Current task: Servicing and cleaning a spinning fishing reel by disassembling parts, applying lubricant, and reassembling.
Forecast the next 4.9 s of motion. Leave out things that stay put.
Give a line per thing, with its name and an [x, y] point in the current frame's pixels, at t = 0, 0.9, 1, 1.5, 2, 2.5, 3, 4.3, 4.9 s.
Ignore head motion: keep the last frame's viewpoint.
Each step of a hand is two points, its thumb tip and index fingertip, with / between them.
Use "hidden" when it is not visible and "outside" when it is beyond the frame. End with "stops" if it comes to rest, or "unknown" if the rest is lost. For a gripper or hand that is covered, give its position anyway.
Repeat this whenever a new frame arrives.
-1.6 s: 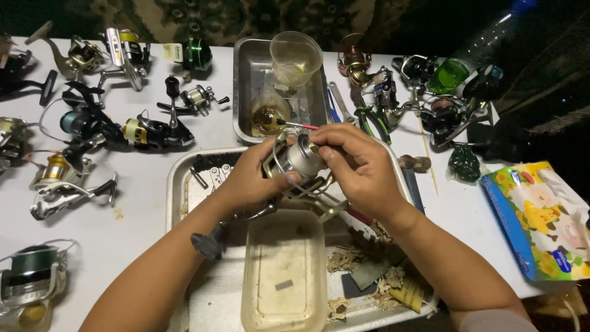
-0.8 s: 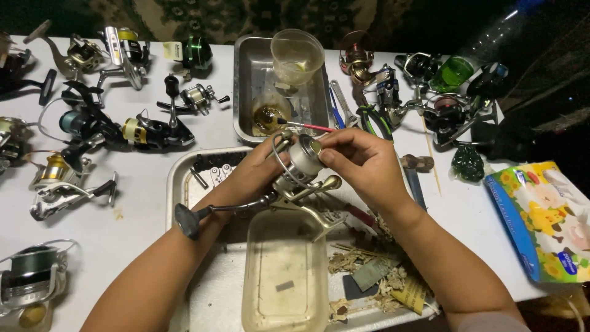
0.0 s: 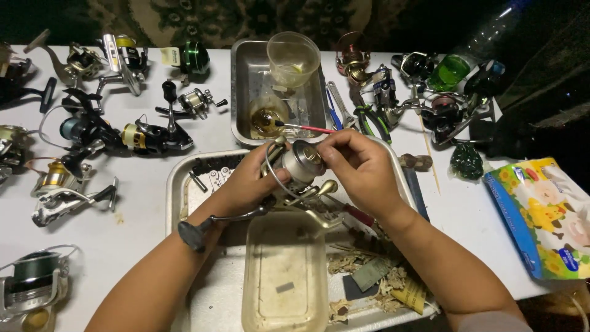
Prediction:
champagne-colored spinning reel body: [286, 181] [290, 177] [289, 165] [274, 156] [264, 148] [257, 156] [260, 164] [262, 160] [263, 155]
silver reel spool with drag knob: [303, 160] [305, 155] [309, 143] [292, 135] [279, 129] [274, 142] [279, 152] [282, 147] [285, 139]
left hand: [291, 169]/[294, 153] [295, 165]/[303, 154] [302, 154]/[302, 141] [285, 144]/[291, 133] [273, 140]/[276, 127] [276, 177]/[273, 130] [283, 185]/[269, 140] [290, 176]/[272, 139] [288, 159]/[276, 137]
right hand: [324, 151]/[320, 149] [323, 142]/[316, 136] [323, 138]/[321, 129] [310, 126]/[296, 129] [293, 123]/[286, 115] [286, 141]/[287, 127] [298, 142]/[278, 149] [299, 138]/[290, 131] [300, 132]/[296, 127]

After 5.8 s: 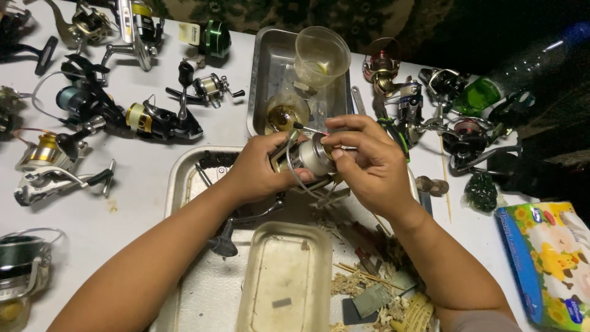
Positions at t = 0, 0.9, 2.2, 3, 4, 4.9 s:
left hand: [314, 175]/[309, 147] [316, 177]/[300, 140] [320, 188]/[304, 144] stops
right hand: [335, 150]/[325, 139] [333, 143]/[334, 136] [336, 152]/[336, 144] [337, 150]/[340, 143] stops

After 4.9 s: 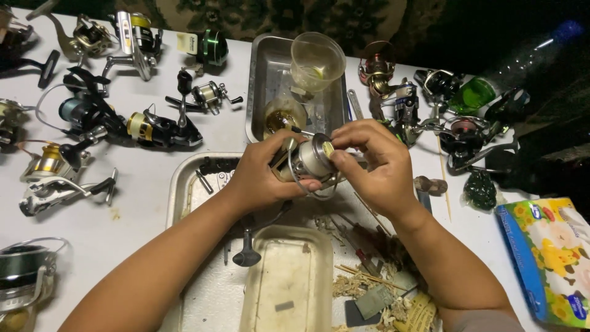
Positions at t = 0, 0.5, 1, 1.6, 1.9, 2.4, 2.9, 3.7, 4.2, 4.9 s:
champagne-colored spinning reel body: [286, 167] [286, 168] [285, 161] [280, 154] [274, 147] [272, 132] [238, 142] [187, 133] [235, 124] [301, 144]
silver reel spool with drag knob: [316, 156] [318, 157] [314, 140] [377, 129] [395, 164] [398, 189] [363, 176] [264, 181] [266, 186] [266, 186]
left hand: [320, 187]/[306, 143] [318, 189]/[310, 146] [314, 184]/[304, 126] [292, 155]/[294, 127] [272, 133]/[278, 116] [274, 118]/[269, 92] [243, 136]/[222, 117] [180, 127]/[164, 102] [233, 120]/[222, 85] [329, 161]/[300, 105]
right hand: [335, 151]/[335, 143] [341, 149]/[337, 143] [318, 150]/[328, 115] [402, 106]/[371, 114] [410, 141]/[379, 156] [419, 171]/[394, 178] [366, 174]/[365, 155] [261, 199]/[257, 170] [290, 176]/[286, 148] [340, 192]/[322, 173]

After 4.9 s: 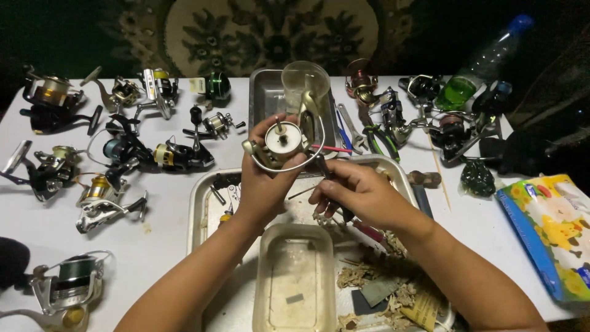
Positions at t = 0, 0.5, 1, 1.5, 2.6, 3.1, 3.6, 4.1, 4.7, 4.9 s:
champagne-colored spinning reel body: [286, 148] [298, 170] [325, 200] [317, 186] [317, 185] [310, 185] [306, 192] [302, 192] [322, 204] [316, 199]
left hand: [306, 156]/[280, 117] [309, 189]/[301, 152] [329, 226]/[329, 181] [318, 196]/[314, 165] [320, 201]/[312, 161] [301, 194]/[308, 160] [290, 200]/[315, 162] [283, 195]/[310, 157] [314, 210]/[325, 172] [302, 200]/[319, 169]
right hand: [324, 184]/[309, 171] [346, 145]/[338, 113] [352, 145]/[338, 151] [337, 149]/[324, 157] [363, 146]/[347, 154] [356, 152]/[342, 158] [365, 164]/[349, 169] [337, 170]/[339, 159] [331, 173]/[331, 171] [343, 160]/[339, 158]

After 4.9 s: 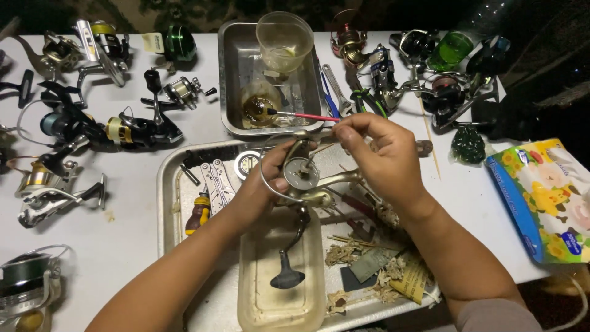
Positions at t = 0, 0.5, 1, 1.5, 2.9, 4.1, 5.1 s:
champagne-colored spinning reel body: [302, 177] [269, 157] [266, 155] [265, 159] [268, 199] [273, 167] [286, 168]
left hand: [286, 180]/[304, 142] [239, 150]/[285, 120] [233, 154]/[284, 120] [230, 154]/[280, 122] [261, 154]/[312, 181] [240, 145]/[270, 142] [277, 148]/[292, 139]
right hand: [334, 132]/[329, 128] [323, 151]/[322, 156] [336, 135]/[327, 115] [323, 165]/[318, 143] [315, 177]/[303, 168] [328, 138]/[316, 122] [322, 152]/[317, 126]

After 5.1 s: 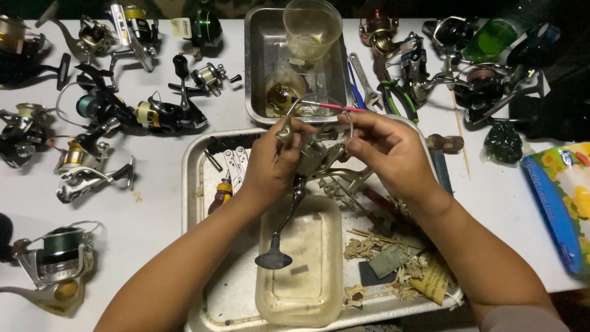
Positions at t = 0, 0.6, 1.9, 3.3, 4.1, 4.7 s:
champagne-colored spinning reel body: [311, 159] [311, 159] [313, 160] [283, 155] stops
left hand: [304, 137]/[319, 129] [302, 139]/[316, 132] [330, 165]/[323, 142] [235, 98]/[282, 117] [242, 96]/[290, 124] [237, 97]/[289, 127]
right hand: [349, 143]/[344, 117] [351, 138]/[341, 119] [364, 130]/[353, 134] [352, 164]/[334, 168] [373, 159]/[355, 129] [374, 155]/[354, 130]

